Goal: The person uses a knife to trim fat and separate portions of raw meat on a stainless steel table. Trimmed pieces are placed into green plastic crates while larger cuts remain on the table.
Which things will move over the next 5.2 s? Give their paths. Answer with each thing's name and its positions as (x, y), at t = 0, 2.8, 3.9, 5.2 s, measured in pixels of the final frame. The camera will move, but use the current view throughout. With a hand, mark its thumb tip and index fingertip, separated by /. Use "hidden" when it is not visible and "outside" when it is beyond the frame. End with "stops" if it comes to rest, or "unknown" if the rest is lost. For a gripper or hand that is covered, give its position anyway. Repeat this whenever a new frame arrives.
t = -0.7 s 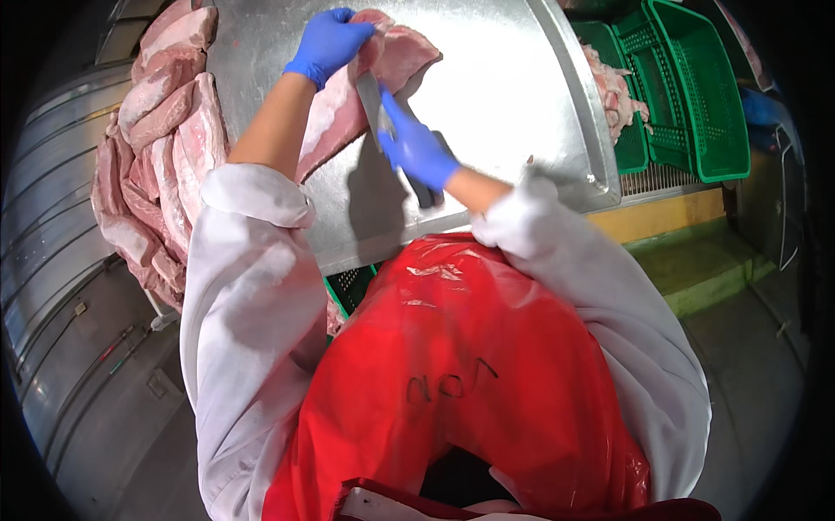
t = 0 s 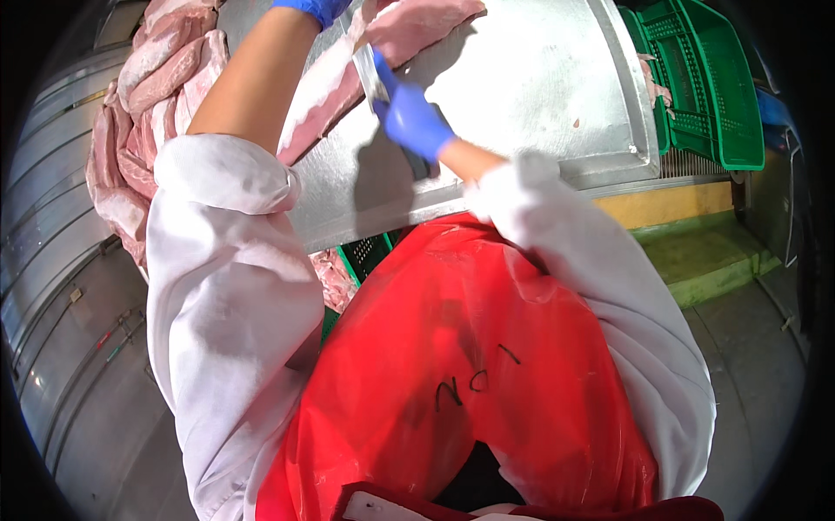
large black-handled knife: (382, 98) (248, 165) (457, 171) (421, 104)
long pale fat strip: (359, 22) (165, 174) (446, 101) (484, 79)
small pink meat scrap: hidden hidden (361, 174) (319, 289)
left hand: outside (22, 226)/(27, 193) (380, 186)/(338, 168) (299, 292)/(291, 298)
right hand: (378, 105)/(381, 58) (249, 189)/(246, 145) (503, 182)/(462, 152) (457, 104)/(415, 94)

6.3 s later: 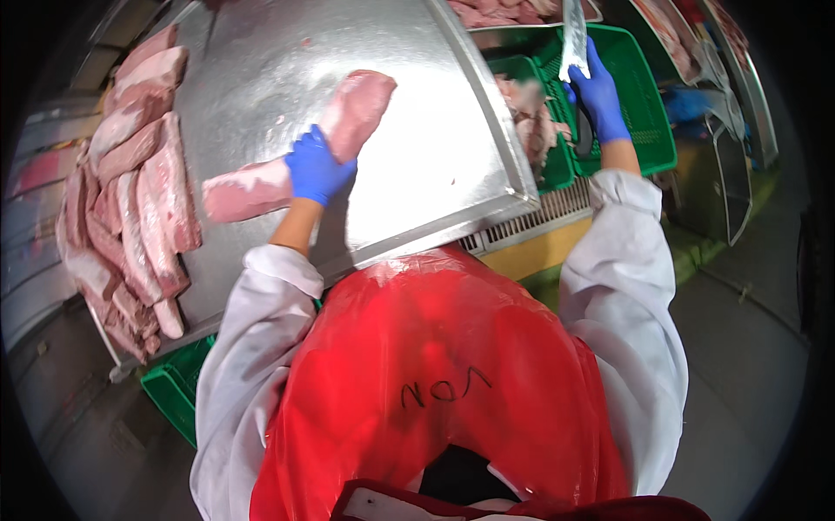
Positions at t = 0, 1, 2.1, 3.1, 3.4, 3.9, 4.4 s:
large black-handled knife: (577, 68) (473, 128) (397, 150) (343, 195) (326, 198) (378, 142) (384, 117)
long pork loin: (313, 154) (345, 176) (338, 159) (338, 159) (338, 159) (339, 157) (347, 166)
thin meat trimming: hidden hidden (394, 99) (365, 102) (337, 112) (270, 147) (260, 165)
left hand: (353, 160)/(315, 129) (403, 123)/(405, 116) (395, 95)/(393, 88) (397, 72)/(389, 71) (373, 57)/(366, 60) (244, 153)/(237, 147) (339, 110)/(336, 109)
right hand: (569, 70)/(583, 43) (461, 139)/(479, 104) (395, 154)/(401, 116) (344, 188)/(360, 147) (328, 208)/(343, 165) (370, 150)/(391, 113) (381, 130)/(395, 91)

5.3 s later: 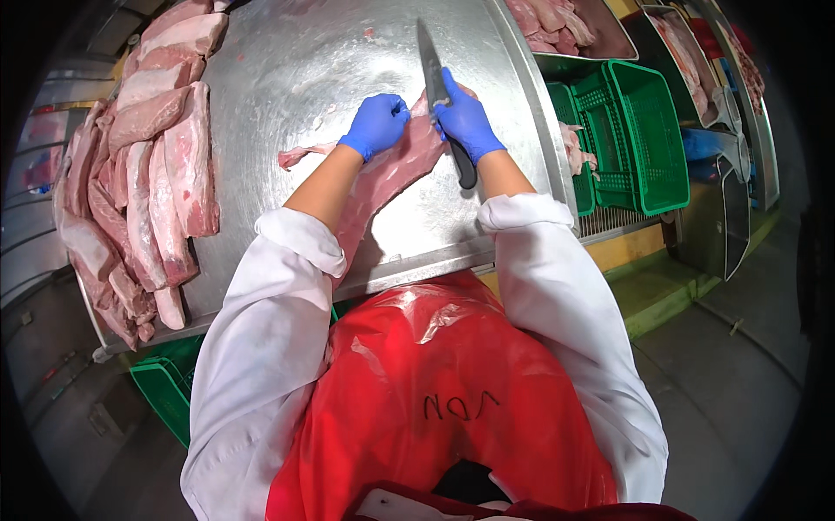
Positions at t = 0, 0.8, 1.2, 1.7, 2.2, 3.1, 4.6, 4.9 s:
large black-handled knife: (440, 99) (419, 148) (405, 167) (422, 146) (393, 181) (375, 253) (277, 304) (395, 130)
wide pink meat strip: hidden (394, 119) (375, 124) (350, 147) (353, 151) (279, 193) (180, 422) (251, 380)
left hand: (405, 114)/(400, 118) (392, 110)/(392, 113) (367, 96)/(370, 97) (343, 154)/(349, 133) (348, 141)/(349, 120) (257, 160)/(260, 128) (141, 500)/(122, 487) (229, 416)/(206, 411)
right hand: (443, 111)/(448, 78) (422, 165)/(420, 125) (404, 178)/(402, 139) (420, 159)/(429, 119) (384, 179)/(376, 149) (376, 251)/(359, 212) (294, 310)/(264, 291) (400, 149)/(393, 105)

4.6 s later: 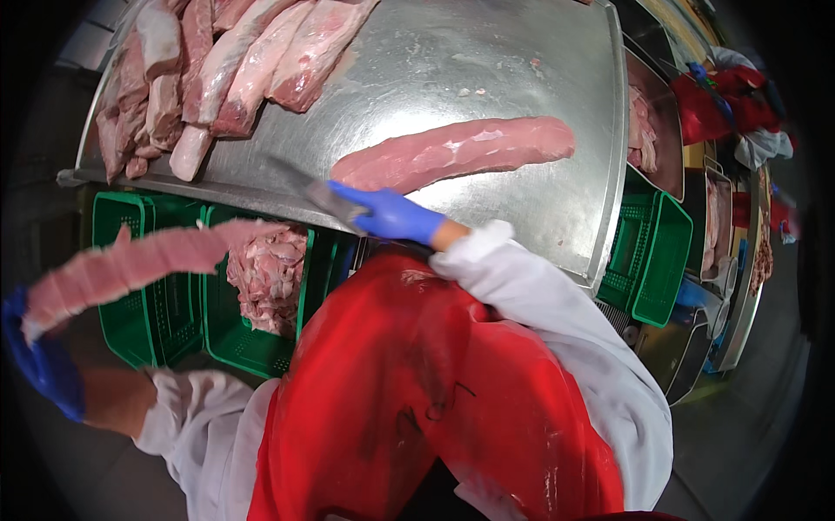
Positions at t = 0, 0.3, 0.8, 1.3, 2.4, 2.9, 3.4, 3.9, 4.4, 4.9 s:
large black-handled knife: (339, 204) (526, 142) (536, 129) (550, 137) (527, 182) (505, 205) (493, 212) (478, 198) (586, 259) (592, 302)
long pork loin: (450, 148) (450, 148) (474, 151) (483, 164) (483, 164) (492, 154) (412, 143) (394, 158) (694, 115) hidden
half pork loin piece: hidden hidden hidden hidden hidden hidden (529, 133) (529, 133) (529, 133) (498, 161)
wide pink meat strip: (137, 260) (228, 272) hidden hidden hidden hidden hidden hidden hidden hidden
right hand: (355, 220)/(333, 185) (521, 157)/(535, 124) (531, 147)/(546, 117) (544, 153)/(560, 124) (523, 202)/(541, 168) (512, 222)/(516, 184) (497, 245)/(511, 209) (482, 232)/(481, 193) (574, 285)/(598, 261) (573, 326)/(596, 314)

